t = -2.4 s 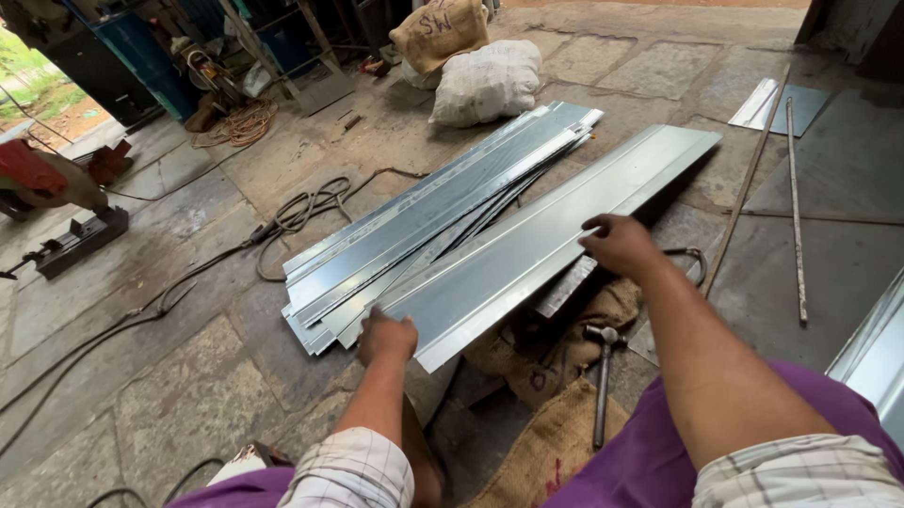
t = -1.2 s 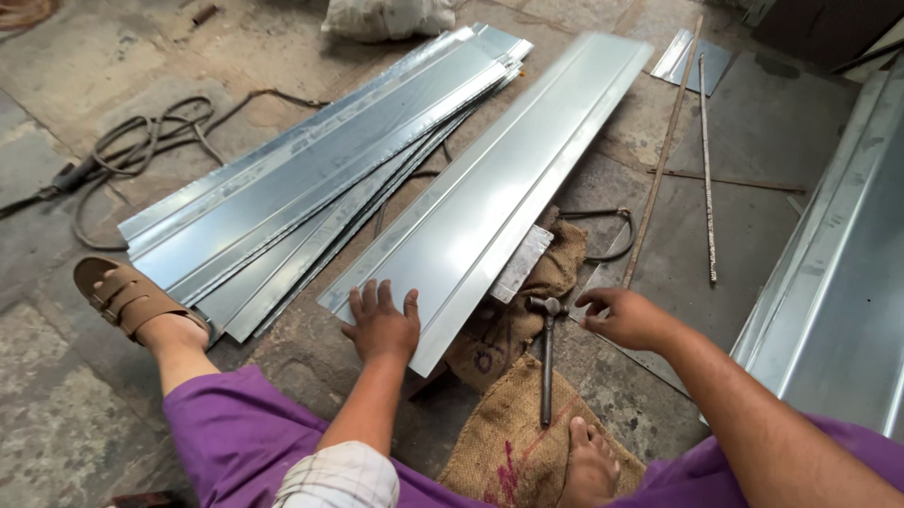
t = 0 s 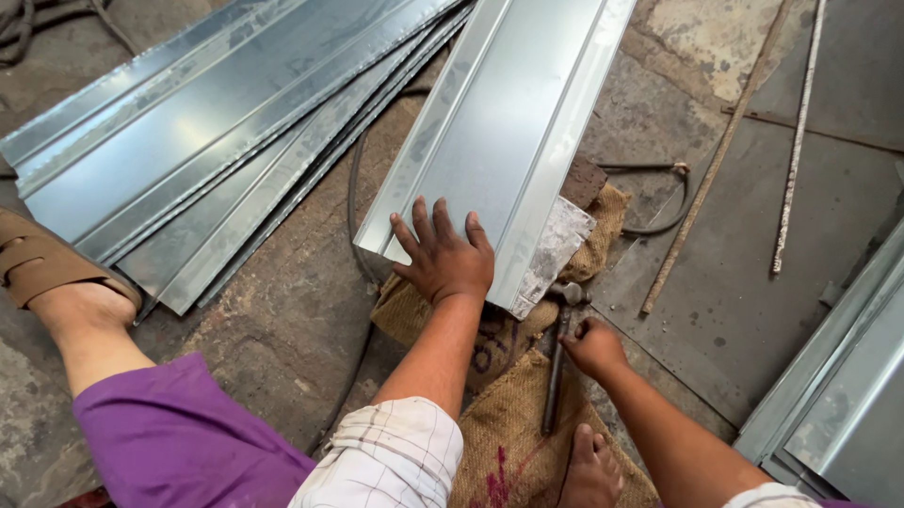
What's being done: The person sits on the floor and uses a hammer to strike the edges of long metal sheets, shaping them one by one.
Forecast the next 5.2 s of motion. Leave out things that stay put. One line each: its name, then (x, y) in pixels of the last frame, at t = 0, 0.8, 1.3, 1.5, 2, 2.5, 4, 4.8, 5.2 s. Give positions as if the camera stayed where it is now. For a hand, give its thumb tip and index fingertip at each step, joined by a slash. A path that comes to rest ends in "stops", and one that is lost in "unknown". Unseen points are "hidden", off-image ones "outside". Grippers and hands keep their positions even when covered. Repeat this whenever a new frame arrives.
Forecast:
long galvanized metal sheet: (516, 92) (520, 53) (503, 61) (496, 57) (497, 64) (502, 66) (517, 81) stops
hammer: (559, 346) (672, 289) (577, 302) (628, 269) (574, 294) (558, 288) (567, 270) (801, 216) (603, 222)
left hand: (471, 220)/(439, 203) (467, 208)/(438, 189) (452, 206)/(433, 189) (449, 210)/(433, 191) (455, 207)/(424, 186) (455, 210)/(425, 188) (458, 217)/(428, 195) stops
right hand: (561, 338)/(581, 334) (646, 283)/(648, 283) (575, 342)/(574, 324) (630, 313)/(636, 293) (587, 333)/(592, 318) (583, 323)/(588, 310) (590, 301)/(586, 275) (701, 245)/(704, 252) (619, 278)/(620, 255)

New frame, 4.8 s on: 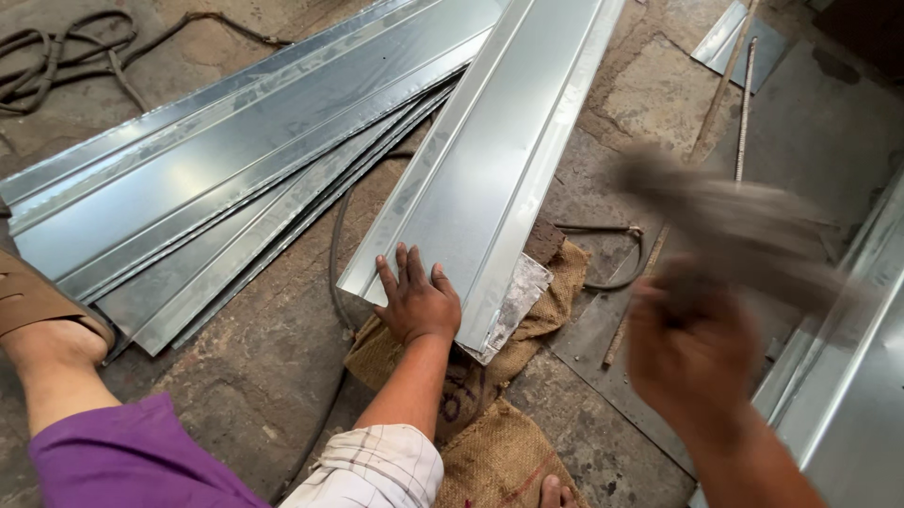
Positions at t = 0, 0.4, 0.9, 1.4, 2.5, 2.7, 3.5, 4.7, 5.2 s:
hammer: (699, 261) (560, 270) (552, 274) (554, 280) (546, 295) (627, 245) (668, 331) (522, 335) (560, 352)
right hand: (632, 285)/(636, 291) (577, 320)/(578, 300) (565, 312)/(564, 292) (568, 292)/(572, 270) (549, 323)/(547, 328) (648, 268)/(607, 289) (687, 353)/(625, 333) (552, 353)/(539, 341) (562, 369)/(546, 344)

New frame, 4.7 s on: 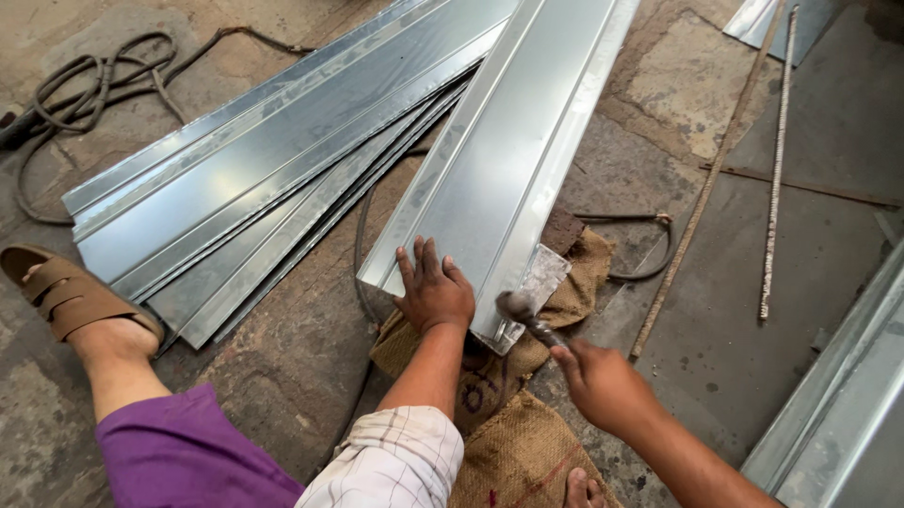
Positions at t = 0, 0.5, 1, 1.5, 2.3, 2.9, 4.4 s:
long galvanized metal sheet: (504, 138) (507, 137) (506, 132) (501, 127) (508, 127) (550, 132) (523, 191)
hammer: (540, 329) (576, 346) (611, 381) (610, 379) (652, 334) (698, 323) (631, 347)
left hand: (448, 260)/(430, 240) (450, 259)/(435, 239) (447, 257)/(433, 236) (444, 255)/(430, 234) (448, 255)/(425, 232) (539, 293)/(499, 243) (485, 372)/(461, 302)
right hand: (568, 347)/(558, 335) (576, 363)/(563, 338) (583, 364)/(564, 358) (601, 370)/(574, 373) (666, 347)/(661, 395) (688, 318)/(678, 350) (611, 361)/(612, 371)

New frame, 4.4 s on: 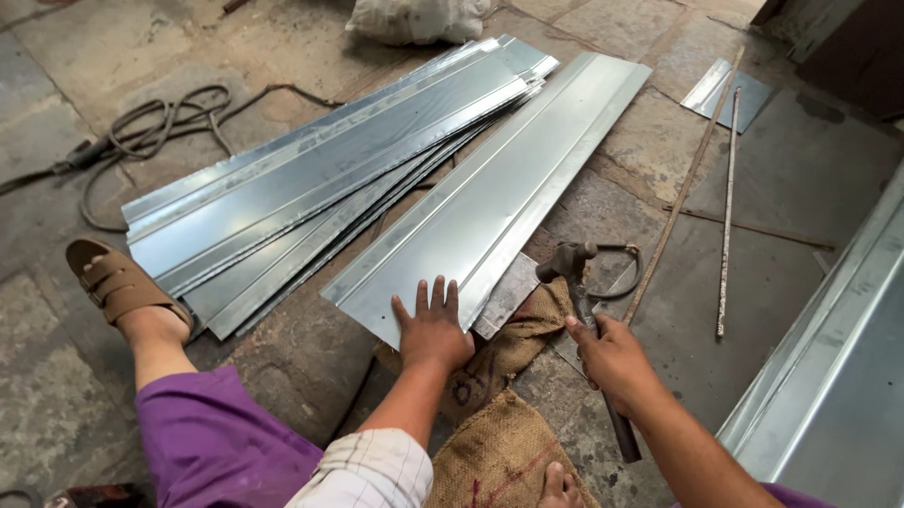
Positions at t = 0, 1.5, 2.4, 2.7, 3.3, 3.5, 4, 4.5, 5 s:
hammer: (583, 310) (517, 312) (718, 348) (528, 294) (527, 263) (723, 308) (642, 261) (604, 242) (643, 212)
left hand: (468, 336)/(450, 280) (458, 335)/(455, 297) (455, 353)/(457, 314) (454, 357)/(455, 320) (456, 363)/(458, 323) (457, 363)/(461, 325) (452, 373)/(455, 333) (444, 378)/(449, 339) (438, 388)/(443, 348)
right hand: (567, 320)/(570, 333) (522, 333)/(538, 354) (669, 341)/(613, 320) (535, 309)/(544, 331) (543, 287)/(546, 304) (657, 317)/(610, 321) (606, 293)/(576, 290) (603, 288)/(577, 295) (637, 258)/(611, 293)

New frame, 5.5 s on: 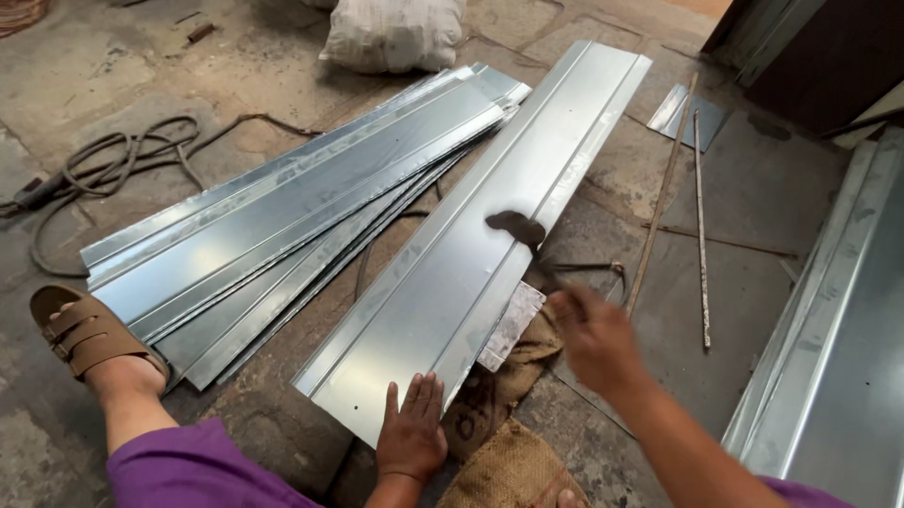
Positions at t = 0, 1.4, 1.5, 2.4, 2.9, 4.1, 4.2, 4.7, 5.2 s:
long galvanized metal sheet: (484, 233) (485, 237) (484, 239) (483, 241) (466, 243) (463, 242) stops
hammer: (540, 261) (616, 309) (539, 297) (758, 265) (635, 220) (693, 228) (612, 279) (705, 243) (683, 227)
left hand: (436, 425)/(437, 383) (426, 437)/(428, 396) (424, 437)/(424, 397) (417, 445)/(422, 404) (411, 448)/(415, 405) (410, 440)/(418, 396) (411, 446)/(419, 402) (415, 438)/(424, 397) (417, 439)/(432, 394)
right hand: (556, 298)/(551, 312) (578, 307)/(572, 312) (548, 316)/(557, 329) (694, 294)/(646, 289) (649, 269)/(617, 288) (647, 279)/(620, 291) (606, 301)/(586, 311) (665, 294)/(628, 291) (647, 279)/(616, 293)

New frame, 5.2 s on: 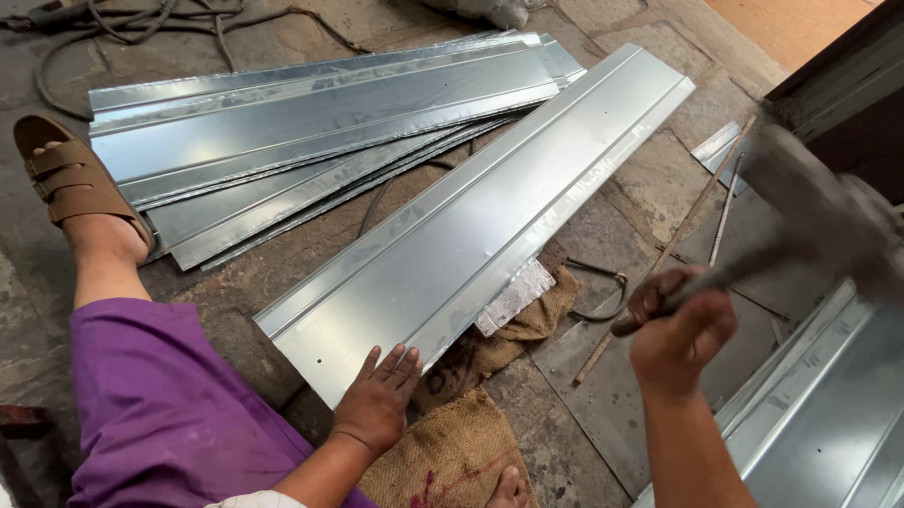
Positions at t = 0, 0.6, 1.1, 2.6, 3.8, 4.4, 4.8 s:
hammer: (742, 265) (750, 296) (744, 258) (564, 267) (586, 279) (586, 280) (526, 312)
left hand: (394, 398)/(419, 359) (398, 394)/(423, 357) (397, 387)/(426, 349) (419, 389)/(438, 352) (439, 389)/(455, 353) (439, 382)/(450, 340) (440, 381)/(438, 335)
right hand: (691, 306)/(646, 311) (673, 318)/(640, 315) (681, 303)/(643, 310) (568, 300)/(568, 331) (590, 313)/(574, 336) (594, 318)/(574, 345) (538, 332)/(530, 354)

